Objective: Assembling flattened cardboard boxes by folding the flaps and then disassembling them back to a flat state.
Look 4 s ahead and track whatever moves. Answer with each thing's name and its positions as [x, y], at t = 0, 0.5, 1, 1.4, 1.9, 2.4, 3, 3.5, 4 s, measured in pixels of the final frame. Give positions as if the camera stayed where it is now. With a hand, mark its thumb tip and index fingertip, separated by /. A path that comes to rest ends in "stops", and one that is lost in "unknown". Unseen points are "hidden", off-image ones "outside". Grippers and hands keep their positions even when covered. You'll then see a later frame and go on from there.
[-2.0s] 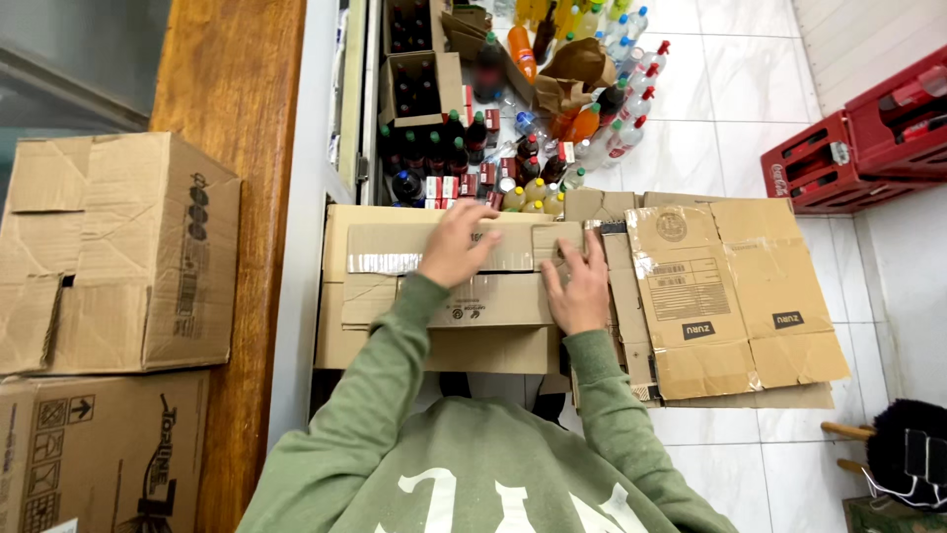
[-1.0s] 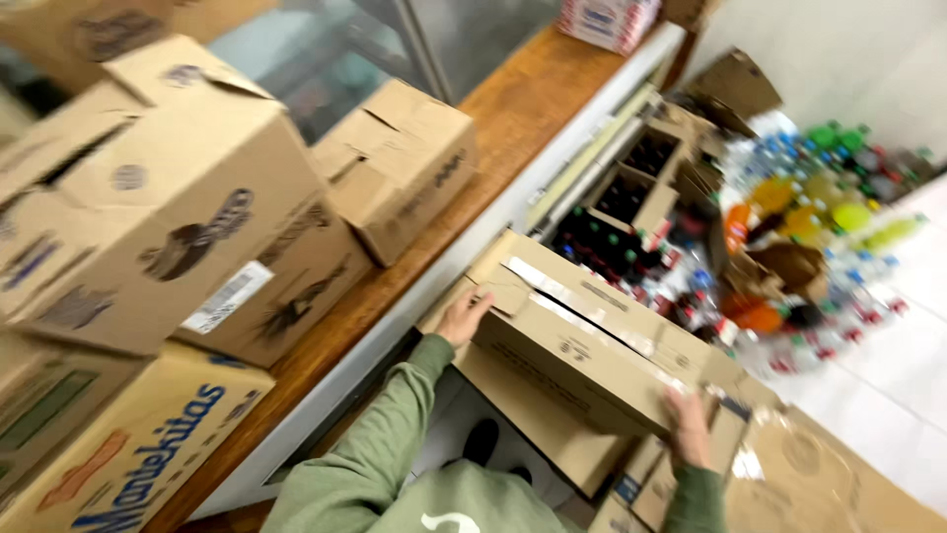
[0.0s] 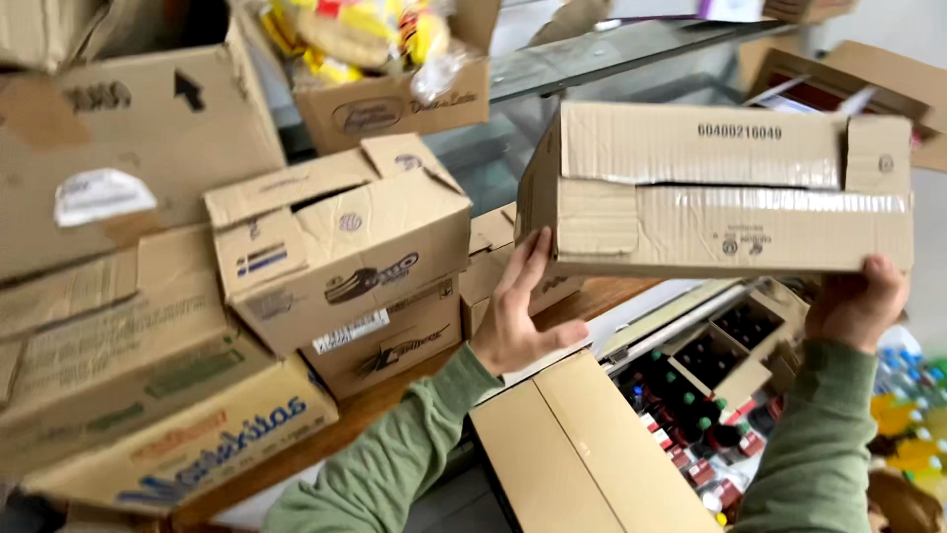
Galletitas Crackers cardboard box: [719, 192] [646, 124] [567, 151] [544, 162] [538, 216] stops
left hand: [583, 327]/[543, 229] [537, 238]/[497, 166] [527, 206]/[456, 156] [545, 267]/[529, 216] [544, 393]/[555, 373] [549, 485]/[563, 461] outside outside outside
right hand: [870, 261]/[860, 228] [731, 128]/[721, 101] [630, 101]/[633, 97] [579, 209]/[604, 182] [582, 239]/[606, 213] [620, 471]/[615, 464] outside outside outside

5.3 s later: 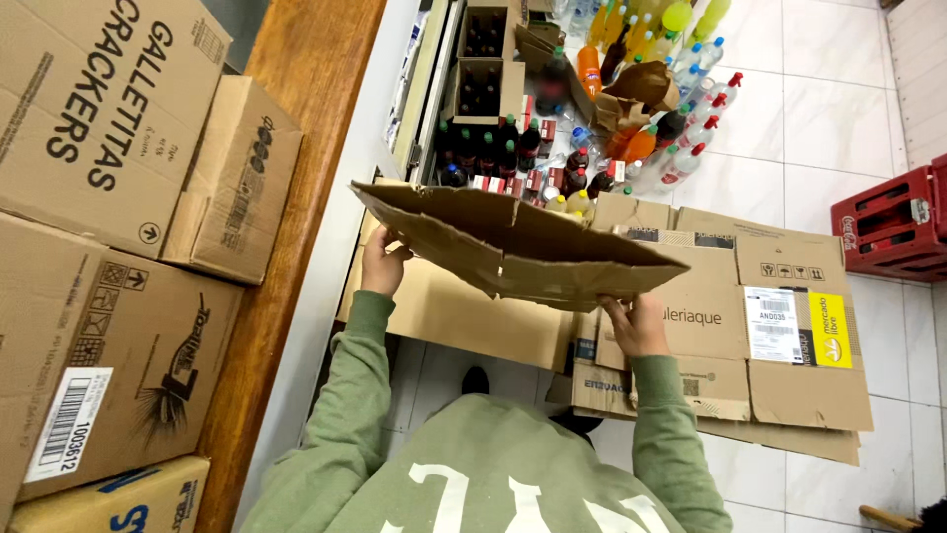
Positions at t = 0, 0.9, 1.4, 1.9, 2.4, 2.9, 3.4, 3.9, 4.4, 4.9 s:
small brown nanz cardboard box: [515, 249] [501, 259] [478, 255] [475, 258] [492, 270] [496, 270] [500, 279] [501, 276] [498, 276] [486, 274]
left hand: [407, 252]/[406, 220] [406, 218]/[427, 197] [430, 242]/[446, 212] [409, 233]/[452, 190] [500, 245]/[474, 180] [477, 232]/[467, 213] [483, 247]/[493, 238] [465, 251]/[495, 252] [473, 260]/[509, 261] [470, 281]/[489, 255]
right hand: [601, 298]/[611, 283] [546, 341]/[580, 305] [514, 332]/[527, 306] [506, 346]/[526, 349] [487, 259]/[538, 247] [505, 260]/[548, 218] [512, 265]/[536, 258] [563, 258]/[567, 272] [566, 255]/[568, 270] [502, 266]/[520, 237]

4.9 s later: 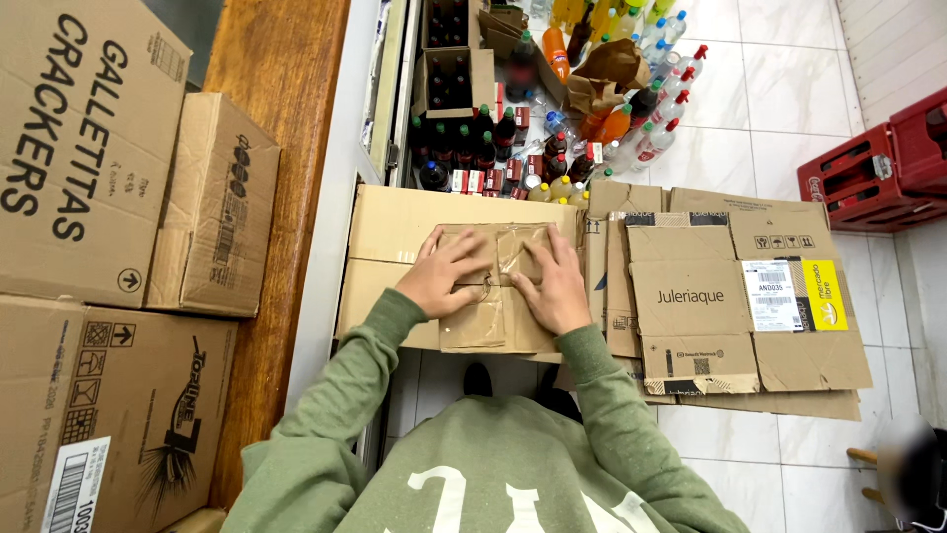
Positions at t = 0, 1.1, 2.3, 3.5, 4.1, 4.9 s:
small brown nanz cardboard box: [499, 287] [496, 253] [497, 268] [523, 275] stops
left hand: [478, 293]/[495, 264] [410, 266]/[424, 253] [436, 295]/[418, 244] [510, 330]/[510, 286] [506, 322]/[503, 298] [524, 317]/[479, 267]
right hand: [512, 275]/[526, 243] [540, 318]/[557, 260] [536, 334]/[546, 304] [517, 285]/[555, 230] [528, 279]/[554, 221] [509, 276]/[566, 228]

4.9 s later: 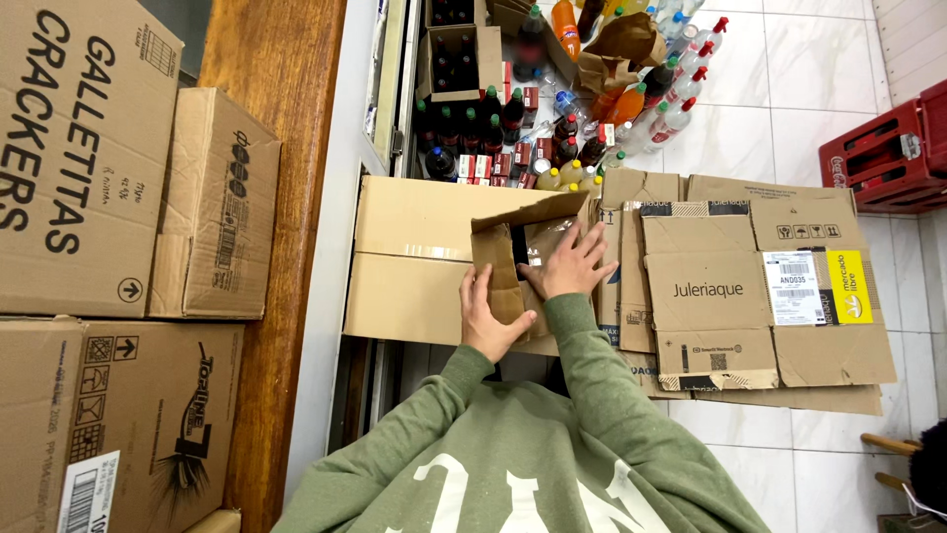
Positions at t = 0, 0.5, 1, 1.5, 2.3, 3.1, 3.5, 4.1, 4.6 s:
small brown nanz cardboard box: [530, 266] [527, 264] [532, 276] [529, 276] [531, 276] [530, 279] [522, 274] [523, 269] [472, 287]
left hand: [535, 316]/[489, 264] [542, 318]/[509, 271] [526, 236]/[506, 242] [492, 257]/[477, 222] [509, 267]/[534, 262] [520, 293]/[467, 243] [483, 260]/[465, 263] [443, 312]/[444, 310] [422, 345]/[401, 323]
right hand: [519, 271]/[580, 221] [538, 264]/[570, 209] [568, 255]/[580, 221] [585, 246]/[589, 224] [599, 239]/[602, 224] [552, 259]/[573, 249] [552, 260]/[568, 253] [587, 251]/[585, 211] [534, 294]/[512, 240]

